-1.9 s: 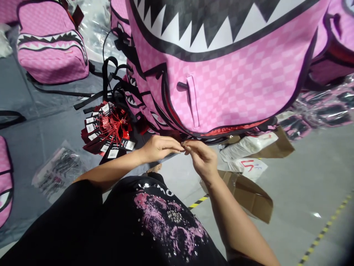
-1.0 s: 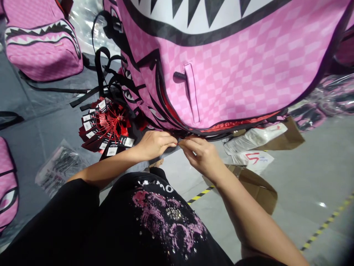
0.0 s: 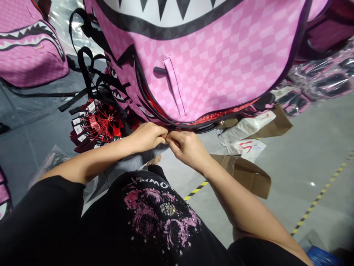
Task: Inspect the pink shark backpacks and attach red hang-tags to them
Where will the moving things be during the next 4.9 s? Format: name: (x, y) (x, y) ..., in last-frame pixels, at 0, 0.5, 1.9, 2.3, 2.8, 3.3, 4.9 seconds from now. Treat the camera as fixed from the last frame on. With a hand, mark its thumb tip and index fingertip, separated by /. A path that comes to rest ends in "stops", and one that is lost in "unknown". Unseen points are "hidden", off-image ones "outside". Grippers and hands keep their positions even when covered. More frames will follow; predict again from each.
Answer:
red and black hang-tag: hidden hidden (124, 124) (124, 124) (124, 124) (124, 124) (134, 133)
left hand: (163, 139)/(162, 142) (164, 138)/(161, 140) (166, 141)/(165, 139) (165, 140)/(166, 138) (166, 140)/(166, 138) (166, 139)/(166, 138) (131, 136)/(135, 132)
right hand: (169, 140)/(168, 144) (169, 139)/(169, 145) (164, 139)/(168, 137) (163, 138)/(168, 136) (165, 137)/(170, 136) (167, 137)/(172, 135) unknown

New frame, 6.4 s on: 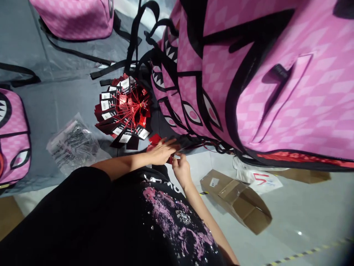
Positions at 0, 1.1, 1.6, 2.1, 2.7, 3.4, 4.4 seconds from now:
red and black hang-tag: (155, 140) hidden (165, 151) (168, 147) (172, 147) (171, 148) (174, 149)
right hand: (175, 160)/(174, 156) (185, 143)/(182, 139) unknown

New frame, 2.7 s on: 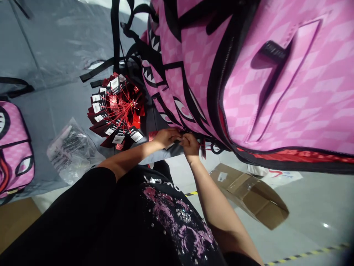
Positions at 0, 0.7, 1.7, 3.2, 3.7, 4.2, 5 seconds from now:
left hand: (179, 137)/(181, 137) (176, 138)/(177, 139) (173, 139)/(174, 140) unknown
right hand: (184, 138)/(180, 135) (181, 138)/(176, 141) (177, 139)/(175, 142) unknown

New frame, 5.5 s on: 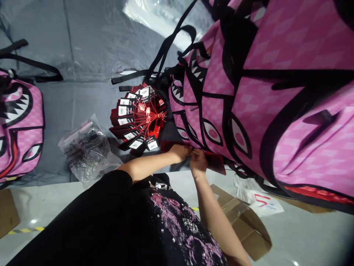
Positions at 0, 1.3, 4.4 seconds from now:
red and black hang-tag: hidden (173, 166) (183, 167)
left hand: (187, 155)/(189, 153) (180, 146)/(182, 147) (197, 158)/(198, 160)
right hand: (192, 154)/(193, 151) (181, 150)/(177, 152) (201, 154)/(200, 152)

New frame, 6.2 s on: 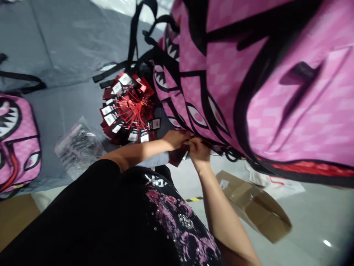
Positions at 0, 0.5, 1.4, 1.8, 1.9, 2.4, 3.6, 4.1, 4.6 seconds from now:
red and black hang-tag: hidden hidden hidden hidden hidden hidden hidden (172, 144) (181, 156)
left hand: (186, 141)/(186, 140) (184, 142)/(186, 140) (184, 140)/(186, 138) (185, 142)/(187, 140) (183, 141)/(186, 140) (186, 141)/(187, 140) (147, 101)/(142, 86) (174, 130)/(178, 129) (190, 136)/(195, 135)
right hand: (189, 141)/(186, 142) (188, 141)/(187, 141) (188, 140)/(188, 140) (188, 140)/(189, 140) (188, 140)/(189, 140) (189, 139)/(190, 141) (170, 133)/(167, 134) (182, 142)/(185, 129) (206, 151)/(218, 142)

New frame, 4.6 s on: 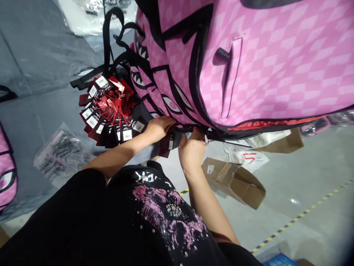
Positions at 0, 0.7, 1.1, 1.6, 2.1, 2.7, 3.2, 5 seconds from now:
red and black hang-tag: (166, 144) (166, 147) (164, 143) (167, 141) (169, 140) (166, 146) (163, 150) (169, 158)
left hand: (171, 124)/(175, 124) (176, 144)/(184, 130) (171, 130)/(170, 127) (175, 129)/(177, 129) (179, 131)/(179, 131) (177, 134)/(176, 133) (177, 133)/(177, 133) (179, 135)/(179, 129)
right hand: (185, 135)/(194, 127) (199, 131)/(194, 132) (189, 131)/(185, 130) (185, 133)/(177, 131) (185, 131)/(182, 130) (183, 133)/(178, 136) (180, 132)/(178, 135) (181, 131)/(182, 127)

